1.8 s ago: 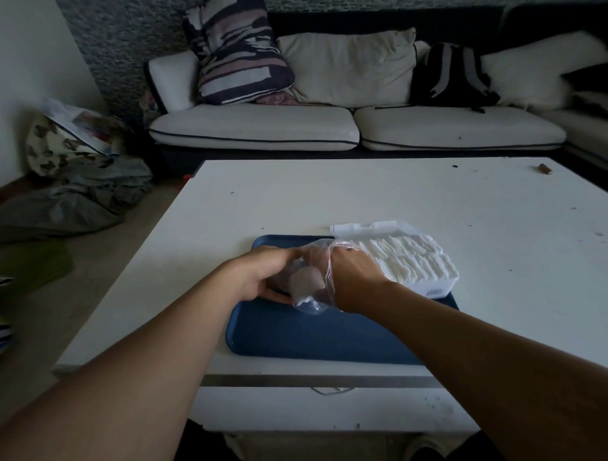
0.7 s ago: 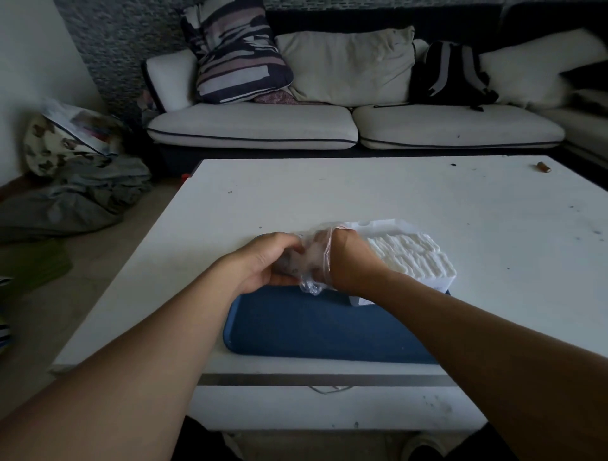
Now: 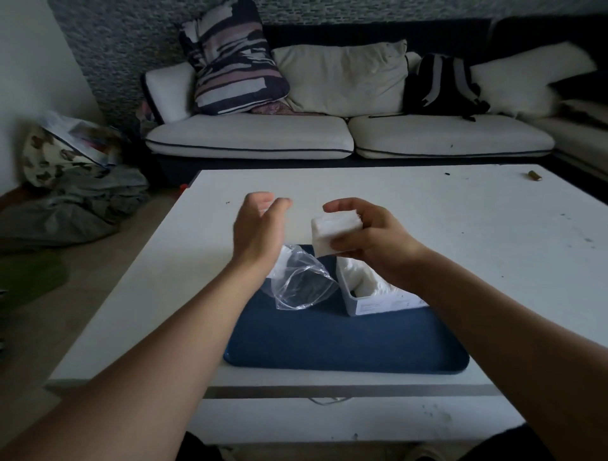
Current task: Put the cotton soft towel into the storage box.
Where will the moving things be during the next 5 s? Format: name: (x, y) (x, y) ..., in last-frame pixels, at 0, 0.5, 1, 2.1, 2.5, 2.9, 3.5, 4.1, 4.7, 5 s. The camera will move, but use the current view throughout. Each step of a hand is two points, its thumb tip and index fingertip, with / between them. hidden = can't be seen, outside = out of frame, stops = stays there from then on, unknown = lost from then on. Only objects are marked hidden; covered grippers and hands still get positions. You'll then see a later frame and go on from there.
stack of white cotton towels: (335, 232) (328, 232) (326, 228) (333, 230) (335, 240) (374, 258) (363, 286) (362, 295) (363, 303) (364, 301)
white storage box with hinged lid: (385, 282) (385, 282) (385, 282) (385, 282) (385, 282) (385, 282) (399, 281) (398, 281) (398, 287) (398, 286)
left hand: (287, 196)/(278, 200) (333, 201)/(354, 227) (345, 210)/(359, 219) (279, 171)/(329, 193) (285, 175)/(332, 197) (359, 251)/(343, 261) (362, 304)/(353, 303) (356, 312)/(363, 302) (356, 315)/(353, 316) (357, 317)/(360, 312)
right hand: (334, 250)/(324, 215) (326, 261)/(322, 184) (314, 253)/(326, 181) (321, 244)/(314, 203) (316, 231)/(310, 222) (358, 257)/(373, 256) (360, 284)/(372, 283) (364, 293)/(370, 280) (361, 299)/(370, 300) (366, 287)/(372, 278)

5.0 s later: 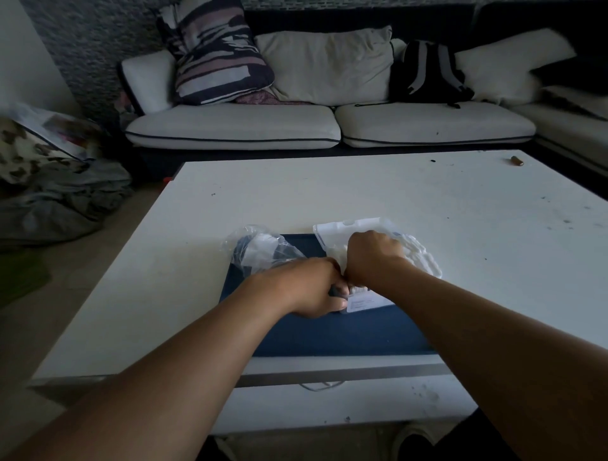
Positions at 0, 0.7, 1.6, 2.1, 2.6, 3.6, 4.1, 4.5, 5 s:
clear plastic bag: (263, 251) (263, 251) (273, 256) (300, 240) (300, 235) (290, 289) stops
stack of white cotton towels: (259, 250) (259, 250) (268, 256) (295, 245) (292, 239) (320, 229) (313, 210) (314, 205) (310, 210)
left hand: (345, 302)/(348, 298) (349, 303)/(348, 296) (265, 239)/(268, 249) (280, 230)/(288, 237) (274, 223)/(285, 225) (347, 201)/(322, 196) (322, 192)/(334, 201) (306, 194)/(329, 205) (328, 204)/(337, 206)
right hand: (354, 273)/(360, 264) (354, 291)/(355, 295) (292, 259)/(284, 261) (308, 248)/(302, 225) (306, 244)/(312, 233) (327, 236)/(316, 221) (298, 240)/(305, 175) (303, 232)/(310, 178) (299, 243)/(305, 174)

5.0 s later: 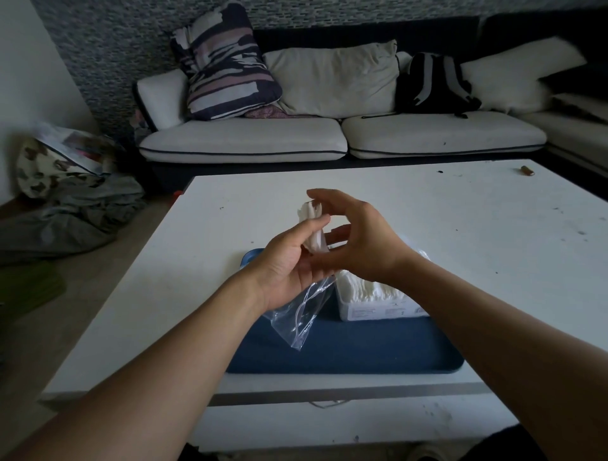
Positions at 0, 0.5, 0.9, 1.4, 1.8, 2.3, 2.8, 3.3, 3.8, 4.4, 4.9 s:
stack of white cotton towels: (313, 228) (314, 232) (313, 233) (314, 233) (317, 237) (314, 245) (316, 247) (360, 249) (355, 284) (353, 292) (348, 285)
left hand: (332, 221)/(342, 222) (303, 201)/(336, 219) (290, 200)/(331, 219) (292, 197)/(327, 215) (309, 198)/(343, 219) (318, 252)/(338, 241) (281, 193)/(317, 220) (326, 246)/(325, 249) (336, 295)/(356, 293) (348, 307)/(346, 311) (347, 309)/(354, 310)
right hand: (303, 260)/(309, 191) (300, 258)/(304, 201) (311, 234)/(310, 209) (315, 223)/(314, 206) (320, 221)/(315, 209) (317, 234)/(302, 222) (313, 236)/(299, 235) (345, 245)/(355, 255) (358, 289)/(358, 293) (356, 289)/(347, 301) (349, 288)/(352, 297)

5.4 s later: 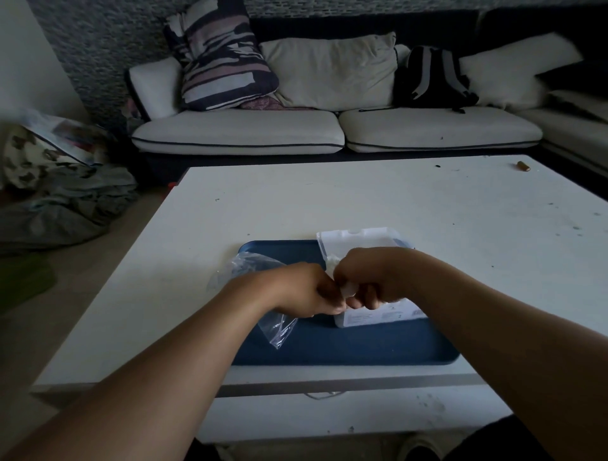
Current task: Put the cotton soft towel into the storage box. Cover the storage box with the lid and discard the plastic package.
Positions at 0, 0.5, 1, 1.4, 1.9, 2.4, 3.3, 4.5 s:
stack of white cotton towels: (346, 286) (345, 298) (350, 310) (351, 307) (344, 305) hidden hidden hidden
white storage box with hinged lid: (378, 285) (381, 285) (377, 288) (378, 292) (377, 294) (383, 295) (367, 285) (340, 264)
left hand: (346, 305)/(338, 314) (340, 309)/(342, 315) (341, 312)/(338, 316) (338, 314)/(350, 312) (341, 311)/(341, 316) (335, 296)/(331, 308) (342, 242)/(310, 232) (316, 250)/(306, 212)
right hand: (356, 291)/(347, 303) (348, 304)/(355, 308) (351, 307)/(346, 313) (352, 307)/(348, 316) (337, 308)/(347, 313) (364, 232)/(361, 232) (400, 231)/(387, 253) (342, 242)/(343, 228)

